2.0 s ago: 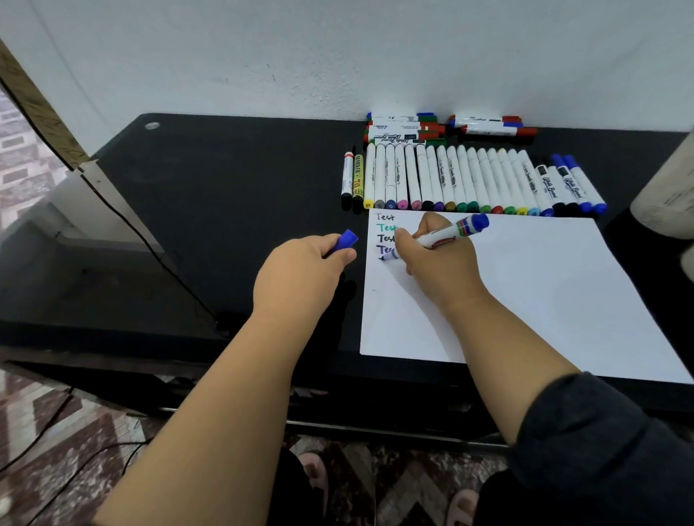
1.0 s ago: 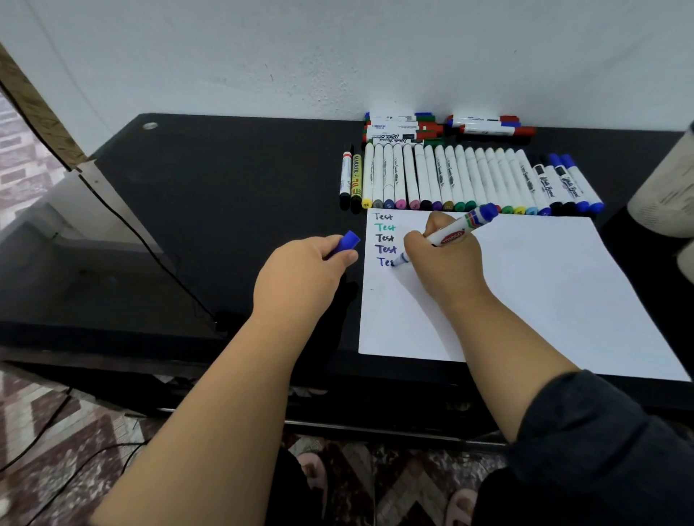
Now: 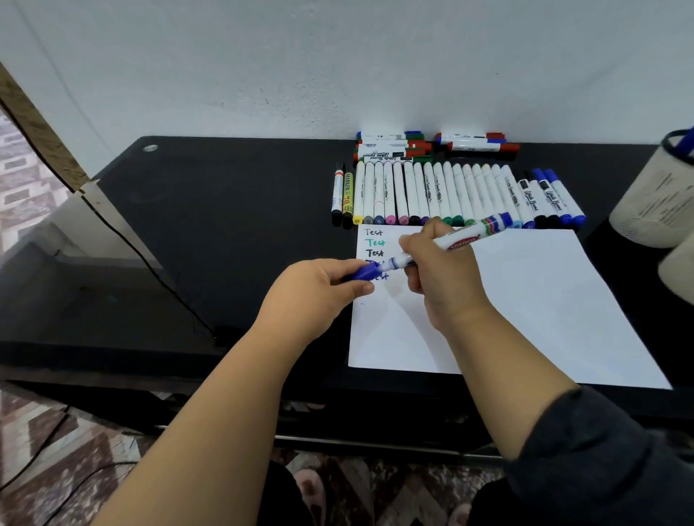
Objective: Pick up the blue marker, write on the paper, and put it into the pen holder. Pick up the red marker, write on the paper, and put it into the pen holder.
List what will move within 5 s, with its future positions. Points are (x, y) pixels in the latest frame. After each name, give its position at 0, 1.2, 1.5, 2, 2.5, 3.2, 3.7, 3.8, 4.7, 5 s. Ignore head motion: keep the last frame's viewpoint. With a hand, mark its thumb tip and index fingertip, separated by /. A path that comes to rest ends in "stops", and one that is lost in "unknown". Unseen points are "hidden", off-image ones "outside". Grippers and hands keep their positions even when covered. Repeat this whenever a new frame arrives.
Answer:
blue marker with red logo: (447, 243) (433, 247) (441, 230) (489, 217) outside outside outside outside outside outside
blue marker cap: (367, 272) (377, 269) (385, 260) (452, 222) outside outside outside outside outside outside
left hand: (370, 277)/(368, 253) (373, 263)/(374, 253) (385, 257)/(378, 237) (469, 220)/(464, 204) (564, 189)/(528, 167) (515, 205)/(494, 179) (512, 206)/(494, 180) (514, 206)/(495, 179) (472, 192)/(455, 166) (465, 191)/(454, 161)
right hand: (403, 239)/(427, 250) (409, 239)/(400, 247) (424, 209)/(409, 233) (494, 218)/(476, 195) outside outside (693, 147)/outside (693, 143)/outside (607, 110)/(601, 104) (525, 129)/(522, 122)

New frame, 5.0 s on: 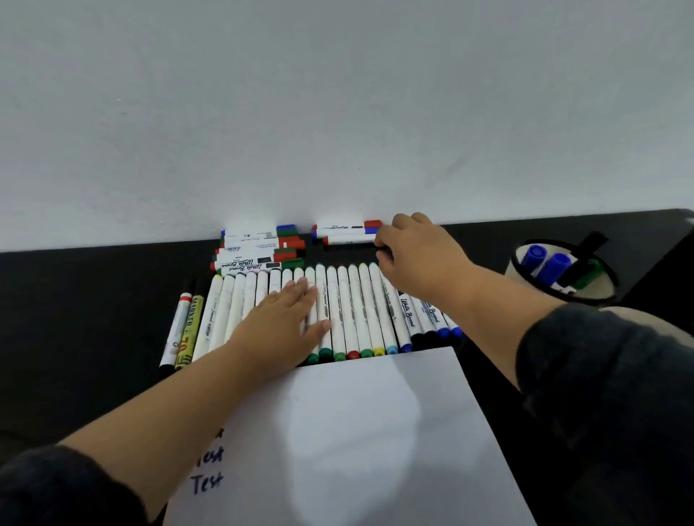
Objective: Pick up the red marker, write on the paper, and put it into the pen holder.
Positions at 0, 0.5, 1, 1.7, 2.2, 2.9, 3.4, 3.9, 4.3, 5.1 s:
red whiteboard marker: (354, 239) (347, 240) (352, 248) (341, 269) (235, 390) (216, 471) (232, 473) (212, 471) (203, 471) (184, 482)
red marker cap: hidden hidden hidden (351, 314) (218, 452) outside outside outside outside outside
left hand: (329, 314)/(317, 274) (329, 315)/(318, 271) (327, 318)/(317, 276) (334, 325)/(325, 307) (226, 474)/(230, 484) outside/(180, 524) outside outside outside outside
right hand: (378, 244)/(377, 232) (361, 244)/(350, 232) (366, 243)/(349, 237) (332, 268)/(330, 265) (197, 370)/(205, 386) (185, 447)/(178, 488) (226, 446)/(209, 487) (207, 440)/(194, 473) (194, 439)/(187, 462) (173, 455)/(160, 485)

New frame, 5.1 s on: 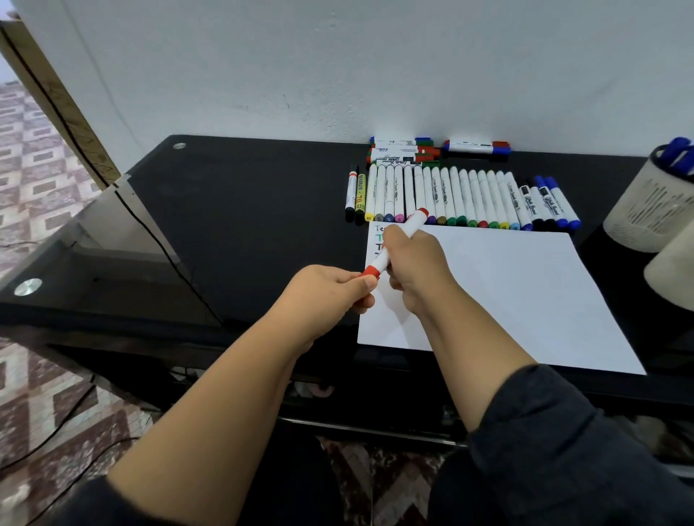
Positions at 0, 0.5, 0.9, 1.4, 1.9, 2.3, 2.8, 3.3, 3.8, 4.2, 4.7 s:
red whiteboard marker: (395, 244) (429, 235) (438, 246) (426, 253) (424, 254) (427, 256) (431, 256) (435, 254) (459, 239) (433, 249) (430, 246)
red marker cap: (371, 273) (351, 267) (351, 256) (352, 252) (352, 250) (354, 251) (356, 253) (357, 255) (373, 262) (384, 270) (383, 260)
left hand: (374, 275)/(379, 286) (358, 270)/(361, 281) (356, 255)/(359, 264) (356, 251)/(351, 240) (356, 249)/(353, 245) (357, 251)/(356, 248) (360, 253)/(358, 249) (361, 254)/(361, 250) (381, 267)/(377, 251) (395, 276)/(392, 255) (393, 264)/(395, 248)
right hand: (385, 232)/(380, 244) (425, 218)/(416, 233) (406, 235)/(420, 244) (403, 240)/(419, 257) (401, 243)/(420, 258) (407, 247)/(427, 259) (413, 249)/(432, 260) (419, 247)/(435, 258) (432, 230)/(453, 240) (405, 239)/(431, 251) (417, 233)/(418, 237)

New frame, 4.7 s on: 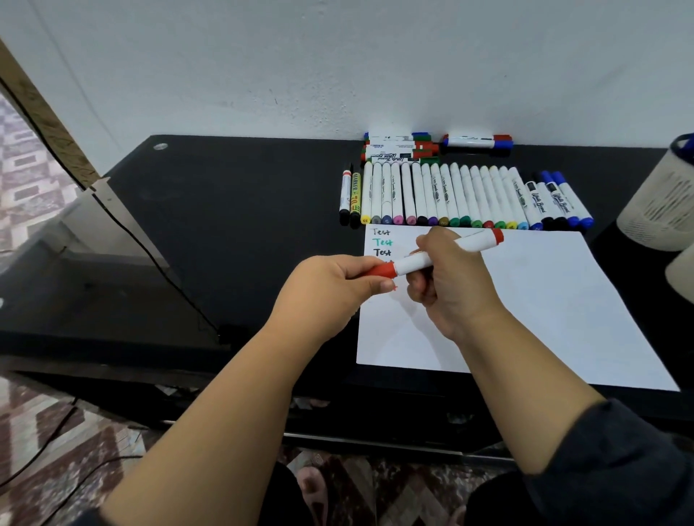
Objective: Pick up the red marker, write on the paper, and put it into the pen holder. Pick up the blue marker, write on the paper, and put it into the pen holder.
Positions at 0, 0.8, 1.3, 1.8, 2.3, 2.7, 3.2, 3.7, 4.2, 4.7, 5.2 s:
red whiteboard marker: (435, 254) (431, 236) (570, 180) outside outside outside outside hidden hidden hidden hidden
red marker cap: (382, 271) (388, 262) (559, 188) outside outside outside outside hidden hidden hidden hidden
blue whiteboard marker: (477, 142) (477, 142) (477, 142) (477, 142) (477, 142) (477, 142) (477, 142) (477, 142) (477, 142) (468, 142) (468, 154)
left hand: (393, 275)/(395, 257) (398, 264)/(395, 256) (534, 183)/(532, 196) (571, 199)/(539, 179) (530, 213)/(502, 181) (529, 214)/(503, 181) (531, 214)/(502, 184) (493, 191)/(473, 166) (451, 186)/(437, 160) (453, 185)/(443, 156) (453, 186)/(443, 158)
right hand: (419, 239)/(421, 245) (447, 217)/(464, 229) (557, 196)/(536, 177) outside outside outside outside (661, 107)/(662, 108) (524, 124)/(524, 122) (482, 141)/(481, 129) (488, 147)/(477, 142)

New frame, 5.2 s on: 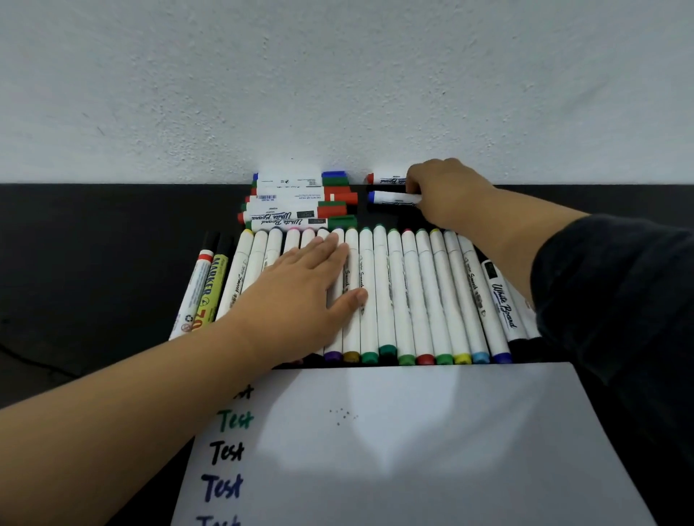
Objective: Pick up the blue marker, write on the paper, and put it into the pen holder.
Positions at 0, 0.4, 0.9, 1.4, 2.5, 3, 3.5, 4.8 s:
blue whiteboard marker: (403, 198) (418, 199) (409, 206) (298, 361) (267, 512) (263, 502) (292, 463) (297, 514)
blue marker cap: hidden hidden (388, 263) (313, 362) (271, 463) (268, 459) (249, 474) (216, 408)
left hand: (368, 281)/(356, 224) (365, 286)/(351, 232) (409, 306)/(391, 273) outside outside outside outside outside/(97, 524)
right hand: (428, 193)/(413, 183) (434, 204)/(422, 185) (403, 216)/(400, 214) (252, 353)/(242, 412) outside outside (253, 495)/outside outside

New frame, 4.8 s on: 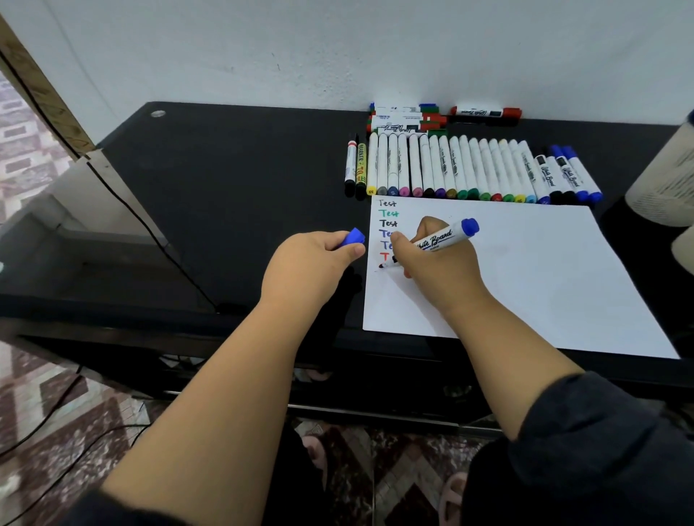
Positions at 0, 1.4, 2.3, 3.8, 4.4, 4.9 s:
blue whiteboard marker: (432, 243) (446, 242) (475, 223) (436, 222) (463, 211) (685, 126)
blue marker cap: (354, 239) (357, 242) (380, 251) (386, 242) (430, 224) (684, 124)
left hand: (358, 237)/(350, 223) (361, 239)/(355, 225) (388, 254)/(383, 235) (396, 242)/(397, 229) (447, 219)/(435, 219) (571, 141)/(542, 120)
right hand: (397, 229)/(421, 249) (423, 238)/(444, 249) (436, 212)/(461, 225) (418, 205)/(419, 221) (481, 210)/(466, 180) (689, 122)/(669, 104)

